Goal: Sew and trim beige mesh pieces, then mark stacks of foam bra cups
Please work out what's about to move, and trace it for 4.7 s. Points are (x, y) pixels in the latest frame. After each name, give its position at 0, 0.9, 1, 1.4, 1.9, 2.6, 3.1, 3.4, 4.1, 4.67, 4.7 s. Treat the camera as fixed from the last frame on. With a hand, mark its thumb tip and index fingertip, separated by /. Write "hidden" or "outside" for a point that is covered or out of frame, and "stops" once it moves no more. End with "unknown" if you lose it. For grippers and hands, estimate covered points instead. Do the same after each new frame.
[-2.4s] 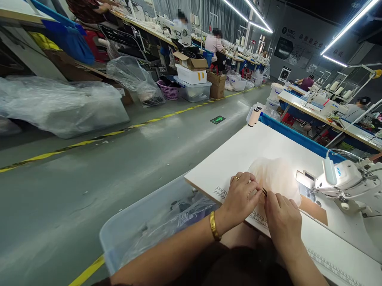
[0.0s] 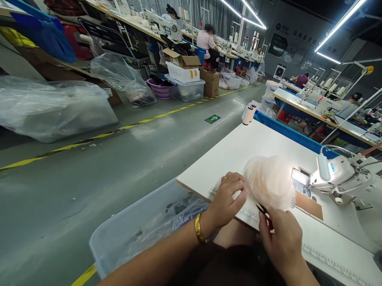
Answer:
red and black thread snips: (266, 214) (269, 190) (269, 189) (269, 190) (269, 190) (270, 196) (276, 210) (266, 208) (256, 200) (248, 190) (248, 190)
left hand: (246, 189)/(245, 197) (258, 190)/(260, 194) (257, 189)/(259, 193) (260, 188)/(263, 187) (260, 188)/(263, 192) (251, 200)/(253, 204) (237, 179)/(242, 178) (244, 190)/(245, 184) (245, 187)/(244, 181) (242, 184)/(241, 189) (242, 184)/(241, 189)
right hand: (265, 212)/(265, 208) (272, 193)/(271, 198) (272, 192)/(271, 197) (271, 192)/(270, 196) (272, 191)/(271, 195) (270, 200)/(270, 199) (270, 211)/(273, 204) (263, 210)/(265, 205) (255, 200)/(257, 198) (252, 192)/(251, 199) (253, 191)/(251, 199)

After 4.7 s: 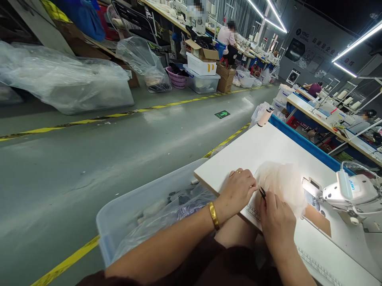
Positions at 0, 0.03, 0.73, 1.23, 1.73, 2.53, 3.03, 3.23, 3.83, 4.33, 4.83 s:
beige mesh piece: (281, 186) (280, 186) (281, 187) (281, 187) (281, 187) (288, 185) (293, 192) stops
red and black thread snips: (263, 194) (263, 194) (271, 234) (308, 239) (298, 247) (303, 237) (318, 227) (317, 220) (315, 227) (308, 219) (308, 218)
left hand: (255, 187)/(254, 191) (255, 187)/(254, 191) (249, 182)/(250, 185) (281, 215)/(287, 219) (280, 212)/(296, 203) (277, 189)/(275, 191) (285, 200)/(280, 202) (284, 202)/(279, 204) (285, 203)/(280, 206) (283, 204)/(281, 209) (280, 204)/(280, 208)
right hand: (269, 197)/(265, 203) (269, 195)/(265, 203) (272, 236)/(271, 230) (302, 235)/(301, 231) (293, 250)/(290, 238) (303, 239)/(297, 230) (312, 223)/(306, 217) (313, 215)/(308, 221) (315, 228)/(310, 229) (305, 219)/(302, 221) (304, 218)/(302, 224)

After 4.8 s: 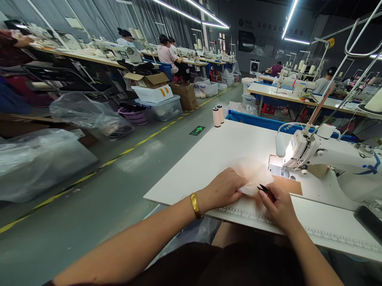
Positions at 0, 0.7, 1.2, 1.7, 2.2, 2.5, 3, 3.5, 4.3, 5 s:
beige mesh piece: (253, 176) (252, 176) (252, 177) (246, 179) (246, 184) (246, 186) (246, 183) stops
red and black thread snips: (266, 191) (272, 196) (277, 188) (281, 192) (273, 198) (274, 196) (266, 207) (262, 205) (254, 206) (269, 201)
left hand: (240, 191)/(238, 195) (244, 183)/(235, 186) (245, 188)/(236, 190) (260, 200)/(259, 199) (257, 183)/(245, 192) stops
right hand: (260, 193)/(263, 199) (268, 198)/(271, 203) (268, 186)/(270, 193) (273, 190)/(274, 196) (262, 197)/(265, 199) (264, 195)/(266, 201) (254, 210)/(254, 214) (258, 207)/(262, 216) (249, 204)/(255, 215) (264, 202)/(269, 207)

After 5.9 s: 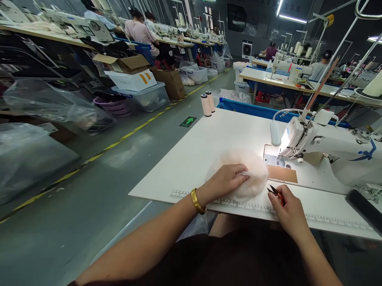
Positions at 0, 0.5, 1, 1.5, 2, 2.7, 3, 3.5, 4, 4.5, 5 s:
red and black thread snips: (276, 193) (266, 183) (283, 187) (269, 185) (273, 184) (273, 184) (271, 184) (273, 182) (277, 191) (274, 191) (269, 191)
right hand: (270, 193)/(275, 200) (263, 183)/(261, 180) (276, 189)/(278, 189) (265, 186)/(267, 188) (269, 185)/(269, 185) (269, 185)/(269, 186) (261, 185)/(265, 185) (267, 181)/(269, 188) (270, 190)/(271, 194) (269, 194)/(270, 192) (266, 193)/(269, 197)

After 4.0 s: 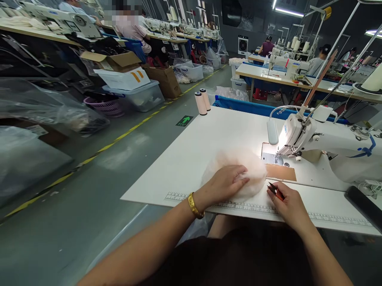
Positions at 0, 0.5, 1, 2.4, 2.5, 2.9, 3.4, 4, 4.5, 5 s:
red and black thread snips: (276, 191) (273, 191) (267, 191) (264, 187) (266, 188) (271, 190) (270, 186) (252, 186) (260, 187) (255, 188)
left hand: (250, 180)/(245, 181) (247, 175)/(240, 182) (247, 174)/(240, 183) (247, 172)/(235, 181) stops
right hand: (269, 190)/(269, 194) (267, 194)/(269, 191) (265, 193)/(268, 197) (262, 187)/(265, 194) (263, 189)/(269, 196) (268, 192)/(274, 197) (265, 187)/(271, 195) (246, 187)/(247, 191) (256, 187)/(259, 191) (255, 187)/(258, 194)

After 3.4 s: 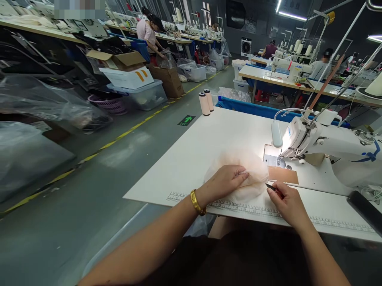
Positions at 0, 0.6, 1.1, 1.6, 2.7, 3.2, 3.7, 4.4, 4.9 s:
red and black thread snips: (273, 188) (255, 188) (263, 189) (258, 191) (257, 192) (259, 186) (252, 198) (253, 198) (281, 195)
left hand: (250, 173)/(238, 183) (248, 174)/(238, 183) (248, 173)/(237, 182) (248, 173)/(237, 182) (247, 174)/(239, 181) (246, 174)/(243, 181) (246, 174)/(244, 181) (247, 174)/(244, 182) (244, 186)/(247, 186)
right hand: (268, 190)/(273, 197) (250, 189)/(250, 193) (259, 190)/(262, 193) (258, 190)/(261, 196) (248, 191)/(251, 200) (247, 186)/(250, 193) (239, 200)/(245, 199) (249, 198)/(254, 207) (273, 195)/(278, 202)

